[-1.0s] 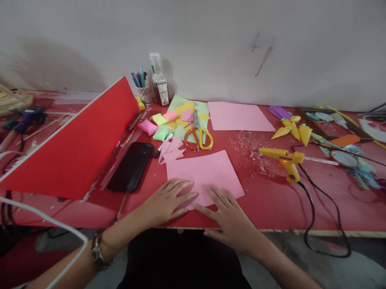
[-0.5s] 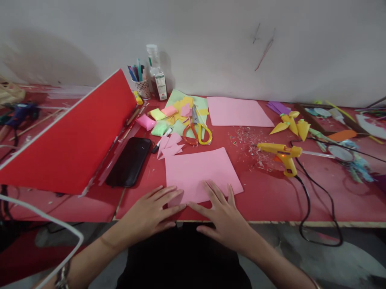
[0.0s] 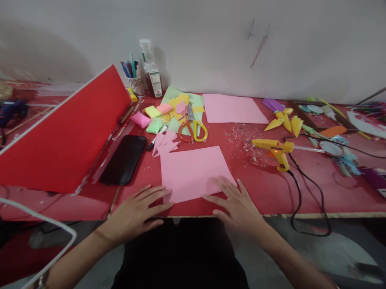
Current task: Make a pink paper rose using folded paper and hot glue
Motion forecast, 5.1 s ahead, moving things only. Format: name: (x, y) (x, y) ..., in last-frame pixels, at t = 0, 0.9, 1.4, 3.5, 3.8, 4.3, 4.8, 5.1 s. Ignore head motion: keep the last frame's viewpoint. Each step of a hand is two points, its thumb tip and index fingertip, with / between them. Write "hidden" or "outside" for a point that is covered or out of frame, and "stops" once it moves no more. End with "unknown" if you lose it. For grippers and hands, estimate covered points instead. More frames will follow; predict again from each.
pink paper sheet: (196, 173) (193, 173) (198, 170) (187, 175) (191, 179) (198, 185) (218, 177) (202, 188)
left hand: (164, 216)/(173, 205) (177, 205)/(180, 186) (200, 166)/(197, 172) (166, 161)/(148, 172) (166, 162)/(161, 169) (186, 154)/(182, 165) (163, 149)/(166, 146) (199, 161)/(190, 168)
right hand: (211, 211)/(202, 196) (215, 193)/(209, 174) (208, 167)/(210, 171) (267, 143)/(256, 149) (214, 165)/(219, 171) (209, 163)/(215, 172) (232, 165)/(231, 172) (228, 161)/(224, 165)

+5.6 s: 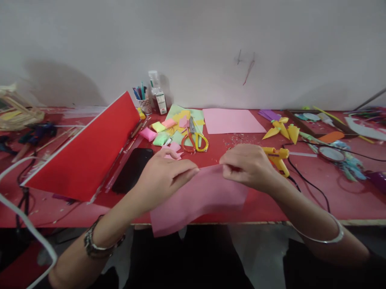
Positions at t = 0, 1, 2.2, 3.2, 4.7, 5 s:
pink paper sheet: (200, 197) (209, 202) (206, 201) (205, 205) (206, 188) (205, 192)
left hand: (196, 168)/(191, 178) (189, 169)/(182, 179) (211, 185)/(202, 192) (205, 183)/(184, 189) (145, 176)/(142, 177) (184, 179)/(188, 174)
right hand: (229, 164)/(226, 173) (216, 176)/(223, 185) (190, 209)/(197, 188) (193, 196)/(198, 186) (242, 157)/(248, 166) (235, 165)/(244, 174)

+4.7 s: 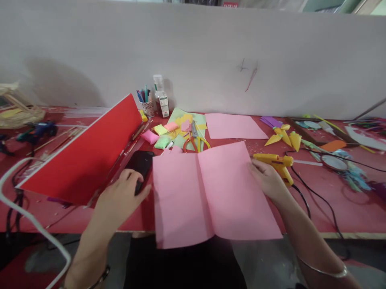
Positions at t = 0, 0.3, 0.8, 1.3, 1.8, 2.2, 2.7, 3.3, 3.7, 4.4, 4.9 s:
pink paper sheet: (208, 195) (207, 198) (207, 202) (207, 203) (208, 201) (203, 199) (201, 197) (179, 198) stops
pink paper half sheet: hidden hidden hidden hidden hidden hidden hidden (235, 197) (248, 202) (224, 118) (224, 126)
left hand: (146, 181)/(143, 181) (186, 184)/(190, 179) (200, 173)/(201, 165) (200, 173)/(202, 163) (203, 177)/(206, 172) (198, 188)/(203, 175) (197, 186)/(201, 173) (201, 189)/(201, 173) (201, 189)/(201, 173) unknown
right hand: (246, 164)/(252, 173) (239, 171)/(247, 181) (243, 186)/(253, 197) (246, 190)/(254, 201) (248, 192)/(253, 204) (244, 192)/(255, 203) (243, 193)/(253, 206) (255, 200)/(266, 212) (270, 204)/(279, 216) (237, 103)/(235, 104) (231, 118)/(233, 118)

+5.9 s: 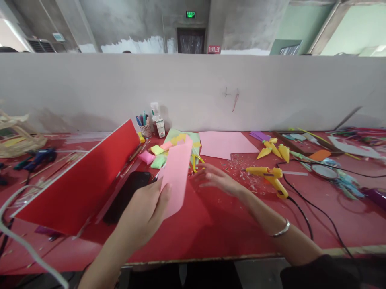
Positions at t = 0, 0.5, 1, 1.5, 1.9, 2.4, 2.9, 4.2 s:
pink paper sheet: (175, 177) (196, 177) (193, 178) (192, 177) (195, 181) stops
left hand: (171, 184)/(168, 202) (189, 175)/(183, 164) (197, 187)/(199, 197) (196, 192)/(195, 202) (197, 197)/(190, 209) (196, 193)/(191, 207) (194, 198)/(190, 206) (196, 190)/(191, 207)
right hand: (205, 175)/(197, 169) (198, 179)/(197, 175) (194, 180)/(197, 178) (195, 182)/(197, 175) (201, 174)/(198, 180) (200, 176)/(198, 181) (200, 177)/(199, 180) (198, 182)/(199, 175)

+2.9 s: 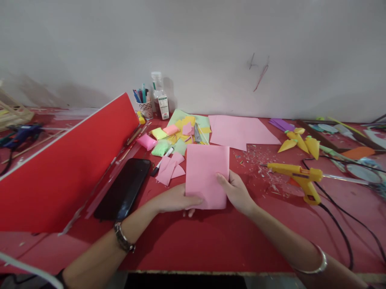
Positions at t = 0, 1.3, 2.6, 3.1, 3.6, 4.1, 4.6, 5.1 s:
pink paper sheet: (207, 177) (206, 178) (206, 195) stops
left hand: (205, 200)/(199, 210) (208, 191)/(200, 210) (201, 182)/(204, 180) (203, 186)/(206, 182) (202, 186)/(206, 183) (202, 184)/(206, 183) (201, 182)/(204, 183) (200, 179)/(204, 183)
right hand: (214, 174)/(211, 176) (210, 180)/(211, 170) (210, 182)/(211, 186) (211, 178)/(214, 188) (212, 177)/(215, 189) (212, 176)/(213, 189) (214, 174)/(215, 189) (220, 169)/(222, 184)

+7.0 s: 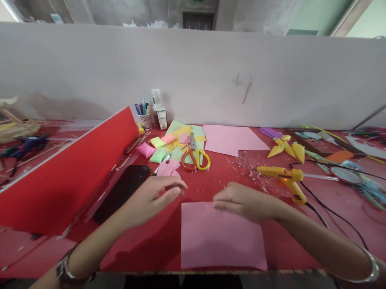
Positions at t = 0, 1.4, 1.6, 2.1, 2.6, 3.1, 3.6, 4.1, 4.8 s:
pink paper sheet: (222, 236) (206, 232) (201, 231) (214, 228) (210, 232) (210, 233) (205, 239) (216, 245) (213, 245)
left hand: (170, 184)/(175, 192) (185, 209)/(165, 220) (186, 201)/(183, 215) (168, 191)/(166, 205) (190, 203)/(184, 217) (191, 206)/(182, 223) (193, 205)/(188, 220) (193, 205)/(187, 217) (206, 212)/(193, 227)
right hand: (212, 203)/(230, 211) (220, 201)/(219, 203) (204, 208)/(210, 215) (215, 202)/(228, 214) (211, 204)/(216, 213) (228, 204)/(230, 214) (212, 214)/(217, 222) (211, 215)/(226, 230) (217, 212)/(218, 222)

